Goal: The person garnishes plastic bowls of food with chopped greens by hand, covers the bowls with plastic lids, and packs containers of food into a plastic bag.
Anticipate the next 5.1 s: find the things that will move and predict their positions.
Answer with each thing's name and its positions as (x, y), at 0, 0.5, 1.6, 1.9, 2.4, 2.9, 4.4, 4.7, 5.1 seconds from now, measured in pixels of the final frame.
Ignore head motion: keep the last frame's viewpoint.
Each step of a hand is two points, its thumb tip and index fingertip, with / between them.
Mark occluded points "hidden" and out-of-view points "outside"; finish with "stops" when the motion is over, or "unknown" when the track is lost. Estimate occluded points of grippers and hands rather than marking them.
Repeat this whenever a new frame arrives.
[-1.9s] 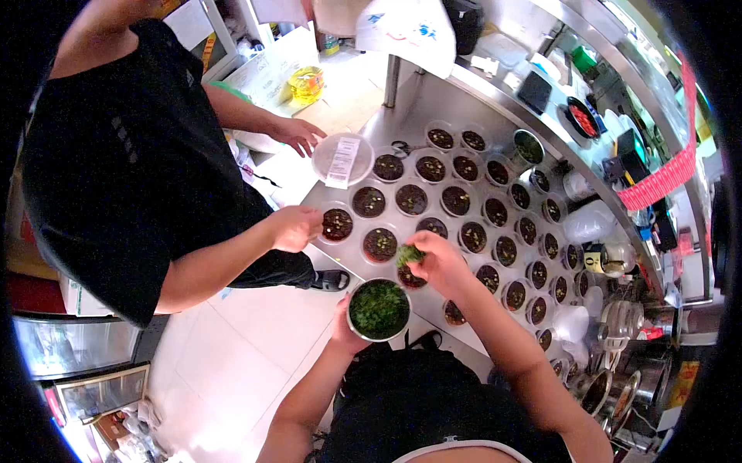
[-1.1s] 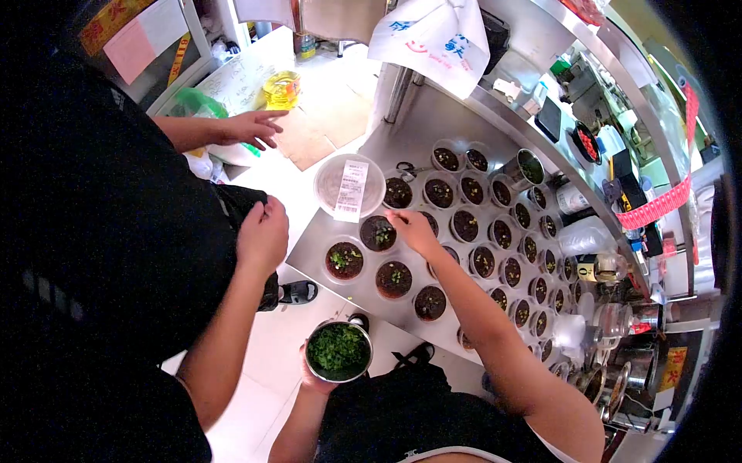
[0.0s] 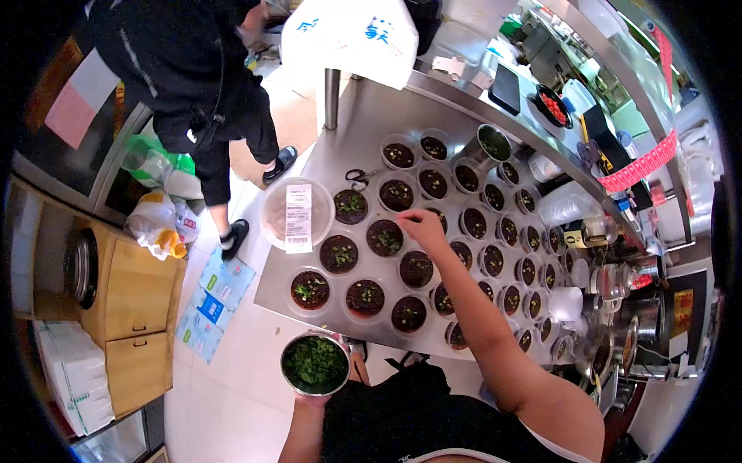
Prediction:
metal cup of chopped greens: (315, 363) (337, 358) (377, 329) (352, 344) (349, 347) (350, 348) (403, 346) (386, 345) (391, 346)
left hand: (292, 350)/(312, 334) (314, 345)/(339, 330) (348, 316)/(377, 304) (327, 329)/(351, 319) (323, 335)/(351, 324) (324, 334)/(354, 325) (383, 326)/(408, 325) (368, 326)/(391, 323) (375, 326)/(399, 321)
right hand: (400, 221)/(399, 220) (366, 304)/(361, 294) (441, 276)/(436, 270) (448, 270)/(443, 264) (463, 299)/(457, 291) (432, 315)/(432, 308) (477, 340)/(478, 333) (503, 320)/(500, 313) (515, 293)/(513, 288)

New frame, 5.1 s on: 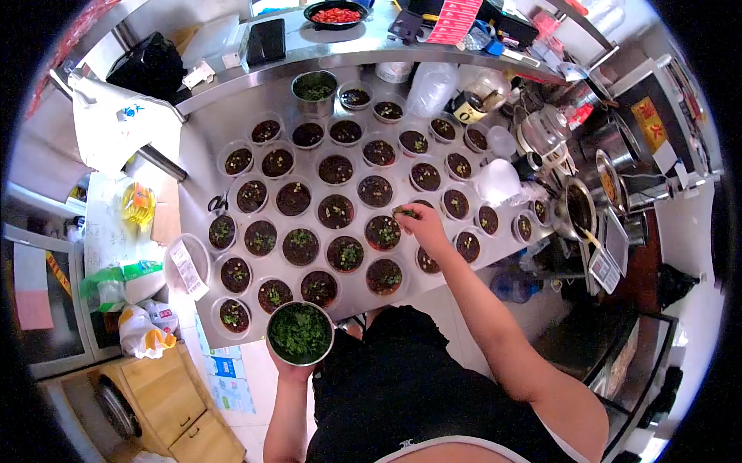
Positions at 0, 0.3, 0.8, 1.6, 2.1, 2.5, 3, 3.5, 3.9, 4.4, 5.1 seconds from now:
metal cup of chopped greens: (299, 333) (299, 340) (303, 348) (278, 340) (256, 338) (241, 320) (250, 266) (233, 253) (222, 287) (231, 286) (221, 284)
left hand: (275, 324)/(292, 309) (269, 334)/(292, 311) (282, 344)/(291, 319) (255, 333)/(267, 311) (232, 333)/(246, 311) (217, 315)/(232, 294) (220, 264)/(242, 247) (205, 254)/(225, 233) (199, 279)/(216, 253) (205, 277)/(222, 252) (201, 274)/(214, 253)
right hand: (397, 216)/(397, 211) (342, 206)/(345, 195) (382, 180)/(382, 176) (351, 161)/(353, 166) (285, 174)/(284, 174) (237, 185)/(240, 182) (244, 267)/(238, 260) (227, 171)/(226, 168) (246, 167)/(250, 166) (253, 144)/(257, 144) (243, 127)/(241, 128)

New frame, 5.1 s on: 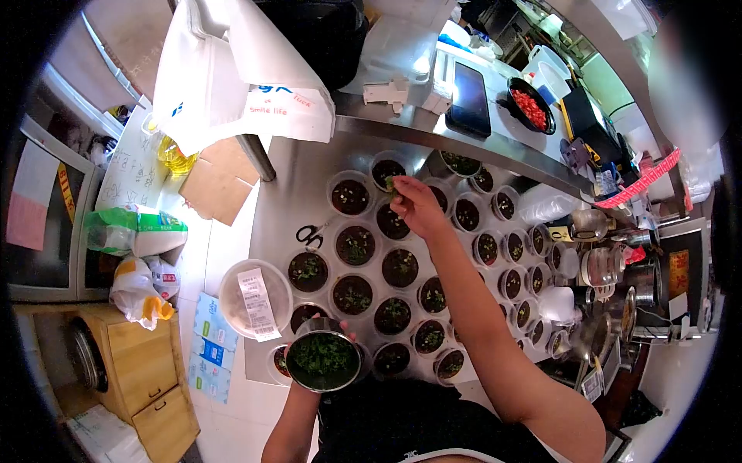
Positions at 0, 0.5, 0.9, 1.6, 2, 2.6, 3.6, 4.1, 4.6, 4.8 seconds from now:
metal cup of chopped greens: (323, 358) (314, 354) (326, 355) (354, 308) (359, 276) (367, 273) (332, 306) (331, 324) (348, 358) (355, 369)
left hand: (297, 338)/(320, 318) (295, 333)/(311, 313) (298, 336)/(326, 316) (315, 298)/(345, 281) (320, 273)/(350, 257) (333, 267)/(362, 252) (307, 292)/(327, 278) (307, 309)/(334, 295) (324, 349)/(355, 326) (334, 360)/(362, 338)
right hand: (399, 182)/(392, 179) (363, 174)/(360, 171) (407, 202)/(408, 202) (403, 212)/(395, 199) (406, 214)/(403, 209) (370, 269)/(368, 261) (443, 185)/(444, 178) (444, 196)/(446, 184) (474, 213)/(475, 200) (483, 207)/(485, 202)

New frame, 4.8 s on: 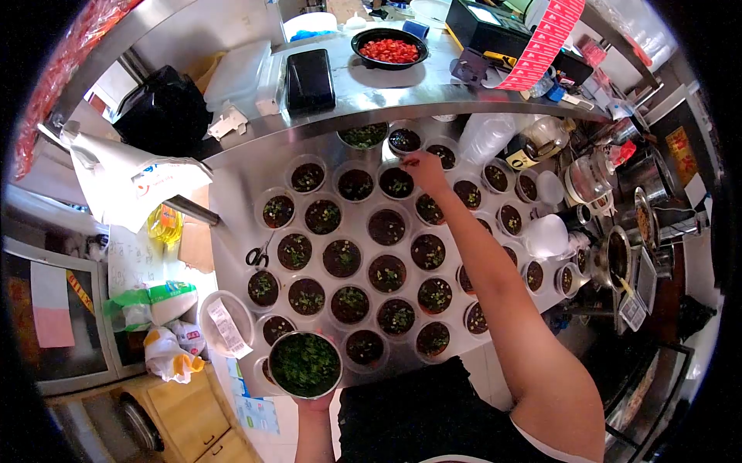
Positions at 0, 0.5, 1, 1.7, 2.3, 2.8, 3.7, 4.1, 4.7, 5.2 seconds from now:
metal cup of chopped greens: (305, 365) (317, 381) (326, 386) (352, 365) (372, 336) (352, 346) (353, 362) (352, 367) (365, 349) (395, 332)
left hand: (280, 359)/(305, 335) (293, 375)/(316, 350) (299, 382)/(316, 356) (312, 370)/(333, 344) (333, 339)/(358, 319) (313, 347)/(337, 323) (324, 358)/(342, 341) (322, 364)/(342, 342) (327, 350)/(353, 327) (360, 335)/(384, 312)
right hand: (403, 168)/(404, 162) (352, 174)/(352, 164) (351, 174)/(346, 171) (351, 182)/(344, 173) (378, 356)/(362, 354) (396, 220)/(394, 212) (438, 229)/(437, 219) (408, 230)/(404, 223) (384, 347)/(376, 344) (421, 324)/(416, 317)

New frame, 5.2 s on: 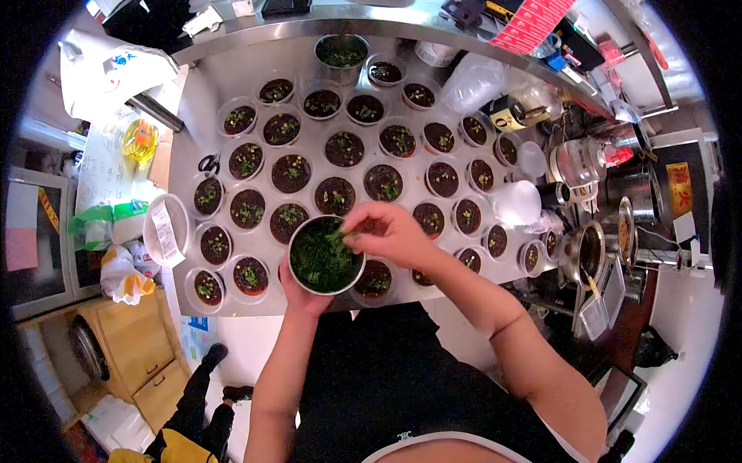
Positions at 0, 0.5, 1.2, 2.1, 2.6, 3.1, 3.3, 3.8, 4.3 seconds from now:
metal cup of chopped greens: (326, 255) (292, 276) (331, 279) (407, 182) (370, 217) (377, 231) (376, 217) (360, 190) (352, 204)
left hand: (287, 250)/(318, 230) (271, 270)/(294, 250) (295, 261)/(328, 250) (375, 169)/(398, 155) (344, 205)/(365, 186) (344, 215)/(366, 195) (335, 216)/(361, 190) (323, 194)/(349, 173) (318, 201)/(339, 189)
right hand: (347, 242)/(344, 232) (473, 211)/(472, 202) (450, 268)/(453, 257) (453, 80)/(447, 77) (422, 76)/(420, 72) (383, 55)/(386, 46) (382, 69)/(382, 59) (379, 180)/(367, 171) (355, 211)/(342, 198)

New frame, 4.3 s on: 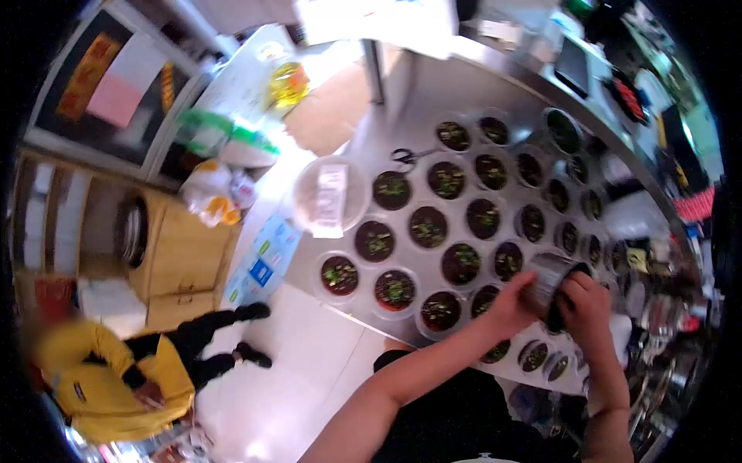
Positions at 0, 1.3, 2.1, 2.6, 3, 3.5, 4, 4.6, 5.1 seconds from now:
metal cup of chopped greens: (554, 291) (513, 328) (544, 360) (559, 377) (533, 388) (520, 384) (528, 384) (560, 382) (599, 348)
left hand: (528, 272)/(548, 271) (512, 309)/(533, 302) (538, 348)/(554, 343) (550, 365)/(566, 360) (526, 373)/(543, 367) (516, 370)/(532, 362) (529, 371)/(542, 362) (559, 368)/(572, 361) (594, 336)/(604, 330)
right hand: (561, 301)/(561, 287) (610, 303)/(611, 297) (595, 336)/(595, 330) (559, 395)/(560, 390) (578, 391)/(582, 384) (593, 368)/(595, 362) (608, 389)/(613, 384) (627, 372)/(629, 365) (618, 350)/(618, 343)

